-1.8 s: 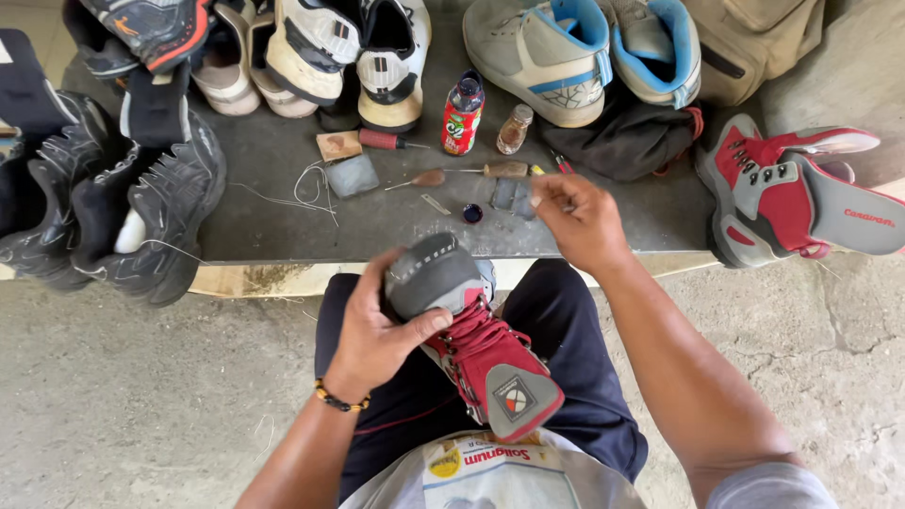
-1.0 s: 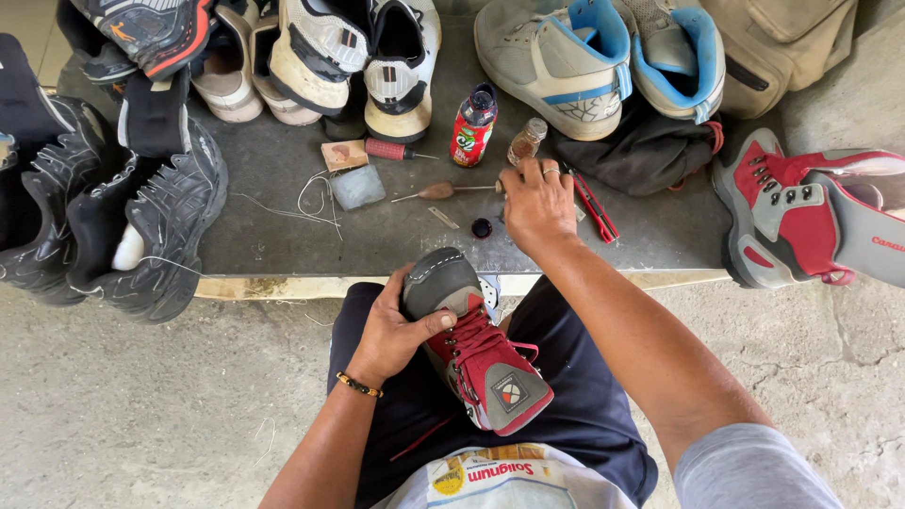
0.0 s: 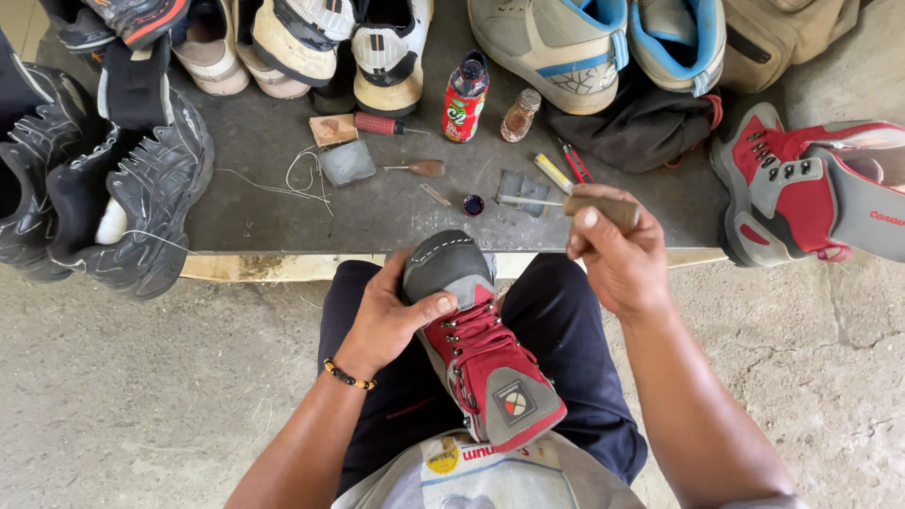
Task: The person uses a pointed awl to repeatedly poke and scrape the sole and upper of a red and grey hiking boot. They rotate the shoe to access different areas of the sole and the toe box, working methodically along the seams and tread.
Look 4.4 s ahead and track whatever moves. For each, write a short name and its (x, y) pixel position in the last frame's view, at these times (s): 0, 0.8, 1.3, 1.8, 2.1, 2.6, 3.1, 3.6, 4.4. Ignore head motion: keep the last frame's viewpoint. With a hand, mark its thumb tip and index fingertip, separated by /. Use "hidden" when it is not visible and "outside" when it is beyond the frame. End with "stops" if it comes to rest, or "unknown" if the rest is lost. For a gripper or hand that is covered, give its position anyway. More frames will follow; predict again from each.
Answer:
large wooden-handled awl: (573, 206) (522, 199) (544, 232) (540, 236) (544, 235) (543, 235) (540, 235) (521, 202) (546, 244)
left hand: (462, 300)/(439, 253) (463, 295)/(437, 253) (482, 309)/(451, 258) (482, 310)/(452, 257) (480, 310)/(452, 256) (479, 310)/(451, 257) (474, 310)/(447, 257) (458, 308)/(428, 265) (475, 320)/(448, 258)
right hand: (582, 216)/(583, 190) (515, 194)/(518, 191) (551, 229)/(542, 220) (542, 233)/(539, 222) (547, 232)/(545, 221) (546, 232)/(544, 221) (543, 232)/(541, 221) (509, 202)/(517, 192) (567, 239)/(544, 224)

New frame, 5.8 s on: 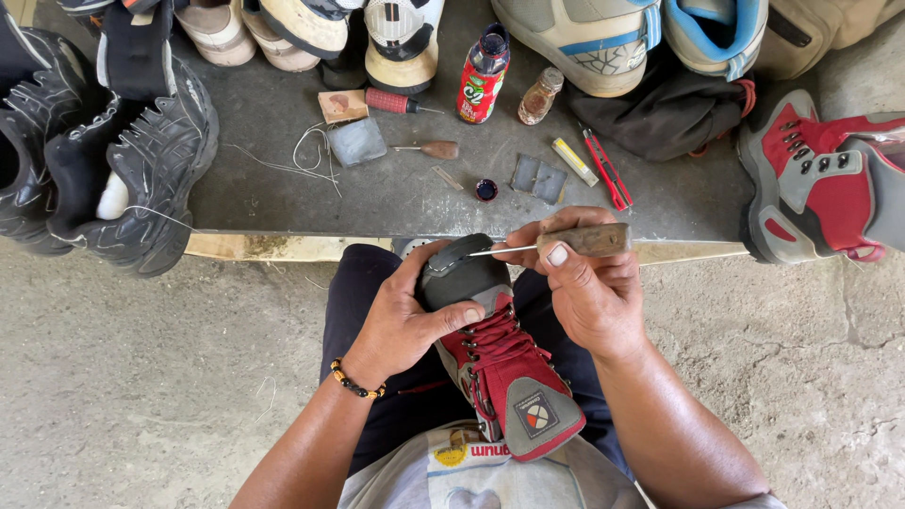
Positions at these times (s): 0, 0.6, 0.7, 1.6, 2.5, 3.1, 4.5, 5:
red and grey hiking boot: (495, 345) (472, 343) (466, 346) (473, 350) stops
large wooden-handled awl: (550, 246) (558, 189) (545, 192) (528, 243) (529, 249) (526, 256) (536, 242) (539, 244)
left hand: (485, 312)/(460, 246) (451, 303)/(435, 236) (433, 307)/(421, 250) (451, 315)/(444, 248) stops
right hand: (552, 243)/(550, 223) (550, 185)/(559, 173) (536, 186)/(545, 176) (536, 242)/(529, 226) (534, 248)/(529, 233) (527, 259)/(528, 238) (547, 241)/(536, 227) (547, 243)/(538, 227)

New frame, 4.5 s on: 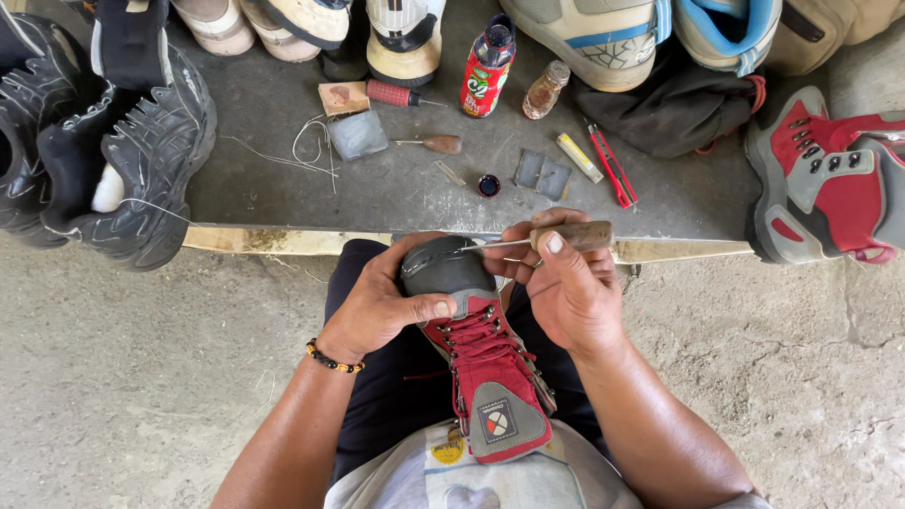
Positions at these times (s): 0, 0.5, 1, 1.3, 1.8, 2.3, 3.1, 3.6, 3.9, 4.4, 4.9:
large wooden-handled awl: (539, 239) (542, 241) (540, 243) (569, 223) (541, 183) (568, 233) (548, 251) (541, 258) (543, 257) (539, 260) (556, 190)
left hand: (456, 311)/(448, 243) (456, 313)/(448, 244) (452, 314)/(444, 246) (451, 279)/(440, 236) (436, 273)/(436, 227) (465, 294)/(458, 235) (466, 302)/(457, 243) (466, 303)/(457, 244) (468, 299)/(459, 241) (467, 300)/(458, 243) (460, 292)/(450, 237)
right hand: (551, 238)/(540, 224) (550, 241)/(541, 224) (547, 243)/(541, 226) (583, 221)/(567, 204) (524, 182)/(535, 171) (578, 234)/(568, 211) (547, 254)/(550, 232) (533, 265)/(539, 241) (534, 263)/(541, 239) (527, 269)/(537, 242) (541, 187)/(552, 179)

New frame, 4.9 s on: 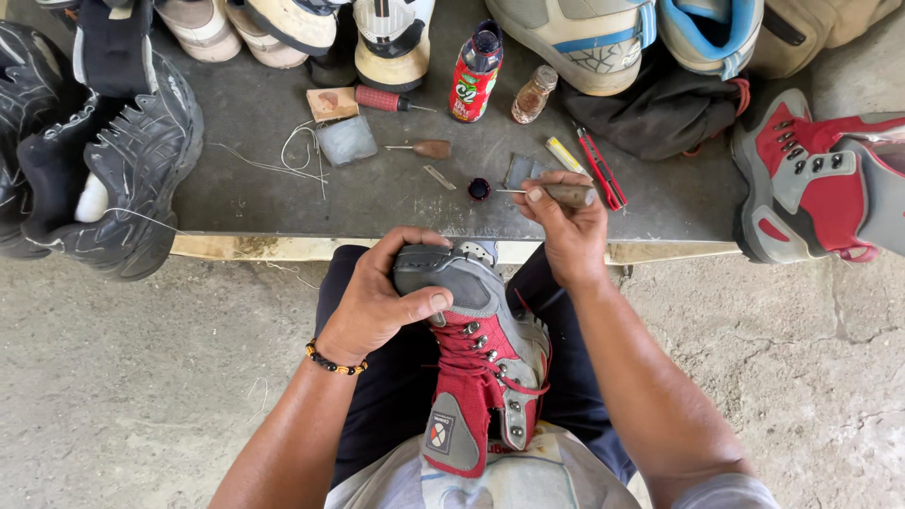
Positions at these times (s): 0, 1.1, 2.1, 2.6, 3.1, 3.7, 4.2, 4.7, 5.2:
red and grey hiking boot: (474, 355) (474, 356) (472, 357) (472, 358) (473, 351) (487, 356) (496, 350) (500, 345) (519, 346)
large wooden-handled awl: (546, 192) (531, 259) (538, 254) (550, 252) (585, 229) (600, 236) (547, 199) (522, 190) (564, 235)
left hand: (451, 295)/(441, 240) (460, 299)/(450, 244) (456, 304)/(446, 248) (454, 305)/(445, 249) (453, 291)/(440, 229) (474, 297)/(480, 240) (462, 315)/(451, 231) (487, 293)/(453, 233) (508, 295)/(482, 234)
right hand: (531, 190)/(542, 181) (528, 264)/(531, 241) (535, 259)/(539, 236) (551, 256)/(552, 232) (619, 219)/(581, 213) (635, 208)/(580, 219) (532, 201)/(533, 186) (507, 188)/(516, 177) (561, 235)/(558, 214)

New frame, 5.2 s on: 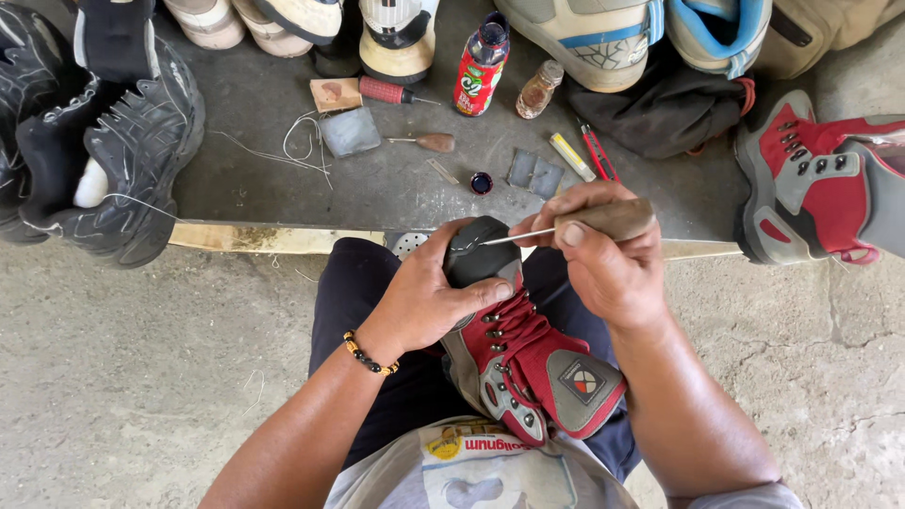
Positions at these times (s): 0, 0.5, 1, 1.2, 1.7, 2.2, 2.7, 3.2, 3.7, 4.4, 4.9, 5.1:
red and grey hiking boot: (520, 339) (518, 340) (519, 341) (520, 341) (520, 342) (517, 340) (504, 317) stops
large wooden-handled awl: (568, 228) (555, 227) (556, 231) (550, 242) (545, 246) (574, 209) (527, 185) (547, 188) (498, 204) (503, 204) (506, 204) (528, 175)
left hand: (511, 288)/(486, 227) (507, 291)/(483, 227) (508, 295)/(487, 228) (511, 294)/(489, 229) (511, 295)/(489, 228) (506, 298)/(484, 229) (490, 271)/(451, 237) (488, 252)/(444, 227) stops
right hand: (566, 227)/(562, 207) (545, 230)/(547, 209) (545, 235)/(548, 215) (526, 247)/(535, 225) (516, 255)/(528, 234) (564, 206)/(561, 192) (511, 181)/(522, 169) (529, 188)/(537, 171) (472, 208)/(482, 187) (478, 202)/(490, 183) (485, 206)/(497, 187) (511, 176)/(520, 162)

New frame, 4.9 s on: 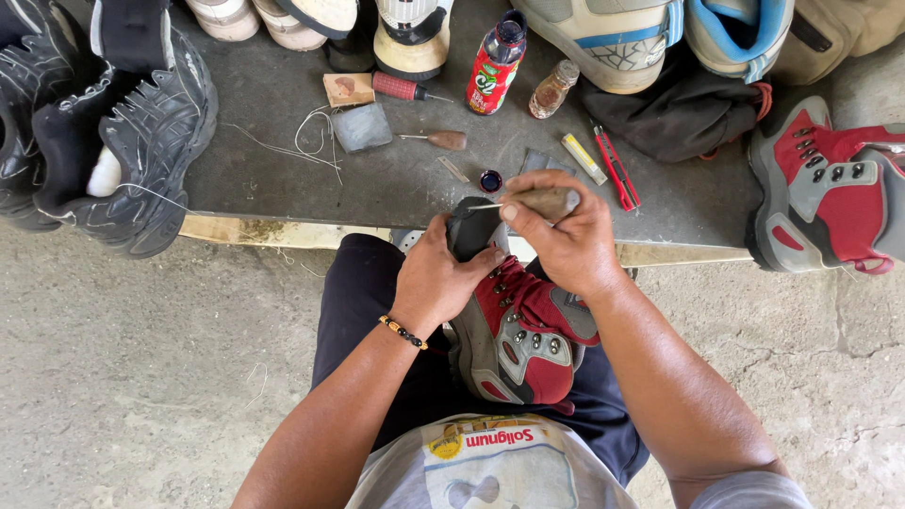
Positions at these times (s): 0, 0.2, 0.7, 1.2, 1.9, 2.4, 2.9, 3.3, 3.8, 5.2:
red and grey hiking boot: (515, 311) (512, 312) (513, 309) (513, 311) (513, 311) (513, 311) (506, 309) (454, 297) (396, 329) (511, 317)
large wooden-handled awl: (520, 204) (543, 175) (533, 181) (530, 192) (525, 196) (531, 194) (555, 197) (692, 161) (611, 198) (588, 229)
left hand: (498, 246)/(455, 219) (499, 250)/(458, 222) (498, 254)/(457, 224) (498, 250)/(455, 222) (499, 249)/(454, 221) (500, 250)/(456, 222) (501, 288)/(474, 261) (436, 303)/(418, 205) (439, 297)/(417, 241) (507, 246)/(514, 263)
right hand: (499, 205)/(512, 186) (526, 175)/(535, 161) (513, 183)/(527, 166) (508, 191)/(520, 174) (504, 194)/(514, 177) (507, 194)/(519, 179) (545, 194)/(550, 181) (708, 156)/(701, 142) (627, 191)/(614, 179) (548, 223)/(585, 201)

